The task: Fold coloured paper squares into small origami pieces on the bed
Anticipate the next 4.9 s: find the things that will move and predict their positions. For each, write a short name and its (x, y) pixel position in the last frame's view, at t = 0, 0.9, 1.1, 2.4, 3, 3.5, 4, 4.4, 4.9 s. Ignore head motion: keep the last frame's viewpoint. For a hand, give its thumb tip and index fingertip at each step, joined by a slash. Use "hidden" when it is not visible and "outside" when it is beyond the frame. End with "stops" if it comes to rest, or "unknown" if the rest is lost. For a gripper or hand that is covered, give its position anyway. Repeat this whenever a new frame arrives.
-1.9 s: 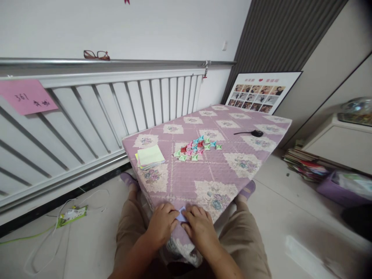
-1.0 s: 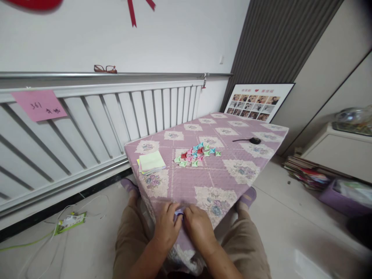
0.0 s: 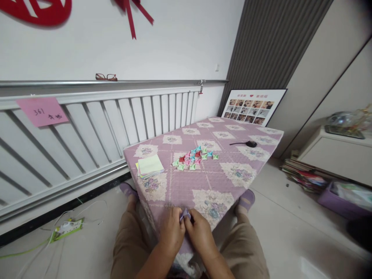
lavender origami paper: (185, 214) (186, 215) (186, 215) (180, 223) (181, 221) (180, 221) (181, 223) stops
left hand: (179, 218)/(182, 215) (179, 220)/(183, 215) (178, 220)/(182, 215) (175, 223)/(181, 221) (175, 223)/(180, 220) (174, 221)/(180, 217) (173, 220)/(180, 219) (175, 223)/(181, 218) (178, 227)/(183, 221)
right hand: (188, 216)/(186, 220) (190, 218)/(185, 216) (190, 219)/(185, 216) (186, 224)/(181, 218) (186, 223)/(181, 214) (188, 220)/(182, 217) (189, 222)/(180, 216) (187, 222)/(180, 217) (192, 225)/(181, 221)

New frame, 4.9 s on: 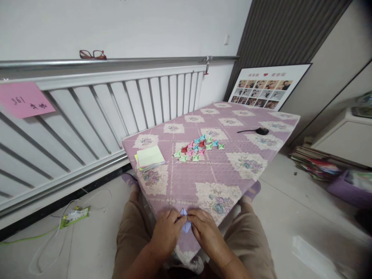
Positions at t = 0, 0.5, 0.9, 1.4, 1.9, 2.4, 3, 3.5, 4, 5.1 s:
left hand: (181, 223)/(186, 217) (182, 227)/(186, 223) (184, 227)/(186, 224) (184, 235)/(189, 229) (196, 258)/(189, 231) (197, 259)/(189, 232) (196, 258)/(188, 231) (198, 256)/(188, 231) (196, 257)/(188, 232) (191, 251)/(188, 234)
right hand: (195, 223)/(184, 218) (194, 221)/(183, 211) (190, 217)/(181, 210) (186, 211)/(184, 213) (181, 208)/(184, 206) (172, 209)/(175, 191) (169, 198)/(171, 185) (170, 195)/(172, 184) (170, 194)/(172, 183) (189, 233)/(181, 223)

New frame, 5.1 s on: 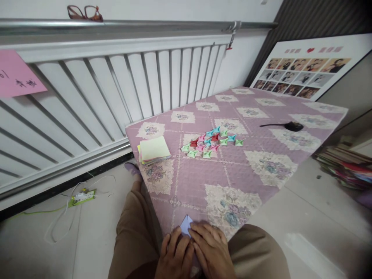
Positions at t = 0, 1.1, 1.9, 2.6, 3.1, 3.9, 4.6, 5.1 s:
left hand: (195, 266)/(192, 245) (182, 235)/(188, 235) (179, 227)/(179, 230) (180, 224)/(179, 227) (180, 227)/(178, 229) (180, 227)/(178, 230) (181, 228)/(180, 228) (184, 231)/(186, 233)
right hand: (194, 244)/(186, 230) (193, 238)/(187, 230) (194, 226)/(196, 232) (192, 221)/(195, 222) (192, 222)/(191, 221) (191, 221)/(189, 221) (191, 223)/(188, 221) (195, 220)/(191, 223)

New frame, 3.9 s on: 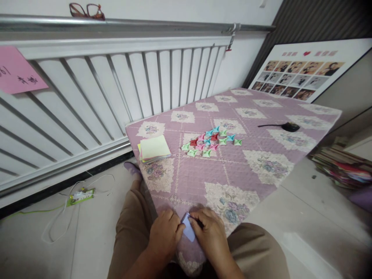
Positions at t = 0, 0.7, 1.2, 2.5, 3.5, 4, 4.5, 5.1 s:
left hand: (181, 224)/(179, 227) (182, 224)/(181, 225) (184, 228)/(186, 230) (189, 230)/(193, 227) (188, 234)/(193, 228) (188, 225)/(189, 230) (185, 220)/(182, 222) (184, 221)/(187, 218)
right hand: (192, 217)/(189, 218) (191, 220)/(189, 218) (195, 217)/(191, 219) (192, 215)/(192, 217) (197, 231)/(195, 229) (194, 222)/(196, 227) (193, 220)/(196, 224) (195, 218)/(195, 219)

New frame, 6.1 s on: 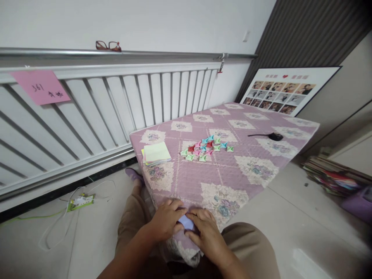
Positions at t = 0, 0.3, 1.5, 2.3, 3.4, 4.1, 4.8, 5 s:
lavender origami paper: (186, 222) (186, 222) (187, 215) (184, 221) (184, 217) (184, 212) stops
left hand: (182, 227)/(189, 211) (181, 229)/(188, 212) (181, 216)/(187, 215) (180, 210)/(180, 214) (184, 207)/(183, 210) (177, 216)/(179, 220) (178, 211)/(178, 215) (178, 211)/(177, 214)
right hand: (187, 234)/(184, 217) (187, 229)/(185, 216) (189, 217)/(185, 216) (189, 212)/(187, 208) (191, 221)/(185, 216) (190, 216)/(190, 218) (189, 209)/(192, 214) (190, 210)/(192, 214)

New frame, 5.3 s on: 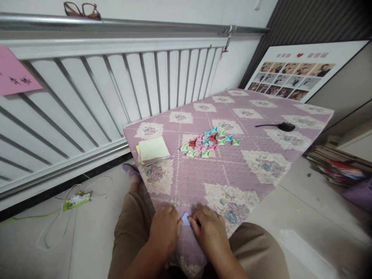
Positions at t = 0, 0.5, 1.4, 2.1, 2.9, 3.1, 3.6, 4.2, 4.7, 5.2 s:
lavender origami paper: (185, 220) (187, 220) (187, 219) (186, 222) (184, 218) (184, 218) (184, 218) (183, 218) (184, 228) (184, 219)
left hand: (179, 220)/(178, 221) (184, 223)/(190, 219) (178, 234)/(187, 222) (177, 235)/(182, 224) (180, 222)/(179, 224) (180, 221)/(179, 223) (181, 216)/(183, 216) (177, 218)/(184, 214) (176, 223)/(184, 224) (180, 232)/(185, 223)
right hand: (192, 217)/(195, 223) (193, 217)/(195, 222) (187, 238)/(185, 224) (195, 232)/(194, 228) (191, 223)/(188, 219) (192, 221)/(188, 219) (193, 214)/(189, 218) (190, 219)/(187, 222) (192, 224)/(189, 227) (193, 235)/(184, 226)

